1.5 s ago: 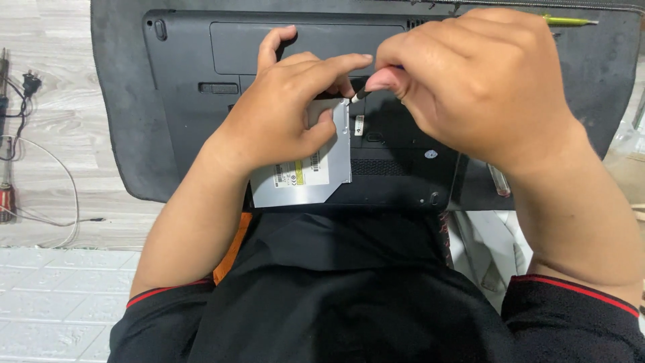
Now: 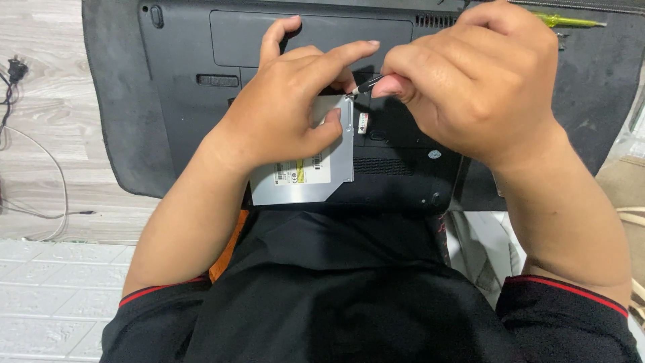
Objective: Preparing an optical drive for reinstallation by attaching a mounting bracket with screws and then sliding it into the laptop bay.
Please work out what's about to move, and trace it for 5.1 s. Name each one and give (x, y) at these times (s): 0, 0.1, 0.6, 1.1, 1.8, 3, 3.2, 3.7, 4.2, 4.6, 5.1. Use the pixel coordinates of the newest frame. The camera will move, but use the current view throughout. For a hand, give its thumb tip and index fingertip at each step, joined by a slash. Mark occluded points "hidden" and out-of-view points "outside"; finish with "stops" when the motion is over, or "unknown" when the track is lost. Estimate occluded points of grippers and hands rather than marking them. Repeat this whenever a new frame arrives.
black precision screwdriver with white collar: (374, 82) (374, 82) (373, 88) (390, 95) (474, 103) (445, 75) (463, 77) (481, 108) (460, 88) (432, 129) (403, 172)
left hand: (330, 113)/(373, 50) (332, 112)/(373, 51) (343, 98)/(372, 52) (345, 98)/(382, 67) (338, 95)/(373, 46) (307, 76)/(350, 34) (292, 64)/(321, 53) (308, 218)/(305, 103) (288, 221)/(317, 142) (285, 213)/(316, 140) (314, 216)/(309, 143)
right hand: (378, 73)/(403, 76) (379, 74)/(403, 75) (373, 82)/(397, 79) (395, 104)/(403, 89) (554, 99)/(538, 86) (511, 45)/(508, 42) (535, 44)/(528, 43) (547, 88)/(546, 86) (500, 68)/(487, 59) (326, 86)/(335, 75) (329, 89)/(333, 93)

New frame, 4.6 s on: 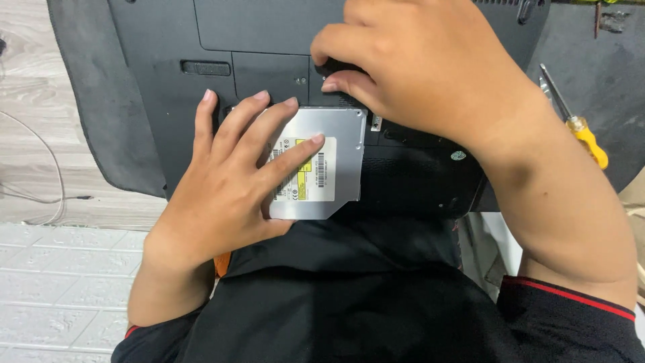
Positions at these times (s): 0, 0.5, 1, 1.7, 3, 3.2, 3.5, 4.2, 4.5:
black precision screwdriver with white collar: (467, 146) (425, 193) (393, 229) (424, 191) (448, 216) (437, 209) (413, 259) (408, 297) (408, 293)
left hand: (285, 217)/(320, 141) (317, 235)/(311, 149) (374, 272)/(376, 259) (347, 214)/(351, 216) (307, 159)/(295, 166) (296, 150)/(289, 165) (323, 222)/(323, 225) (351, 254)/(355, 248) (351, 257)/(355, 250)
right hand: (332, 76)/(343, 62) (337, 81)/(341, 88) (383, 249)/(370, 244) (411, 193)/(390, 185) (487, 186)/(460, 171) (487, 186)/(466, 173) (474, 303)/(487, 308) (447, 358)/outside (442, 352)/outside

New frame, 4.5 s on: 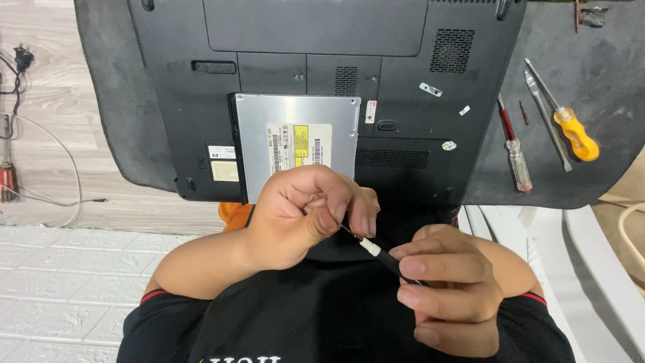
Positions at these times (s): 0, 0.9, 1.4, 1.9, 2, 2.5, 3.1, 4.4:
black precision screwdriver with white collar: (393, 264) (389, 256) (386, 254) (384, 253) (386, 251) (394, 191) (444, 141) (378, 110)
tiny screw: (341, 225) (338, 216) (338, 211) (339, 213) (338, 212) (360, 173) (380, 138) (349, 105)
left hand: (333, 219)/(340, 218) (329, 209)/(336, 209) (325, 202)/(329, 208) (329, 205)/(334, 206) (329, 201)/(331, 209) (326, 193)/(328, 189) (373, 186)/(351, 142) (370, 168)/(351, 131)
right hand: (424, 318)/(429, 330) (433, 317)/(415, 313) (420, 314)/(408, 313) (420, 317)/(405, 312) (417, 300)/(412, 304) (444, 201)/(445, 198) (512, 138)/(512, 136) (402, 116)/(398, 108)

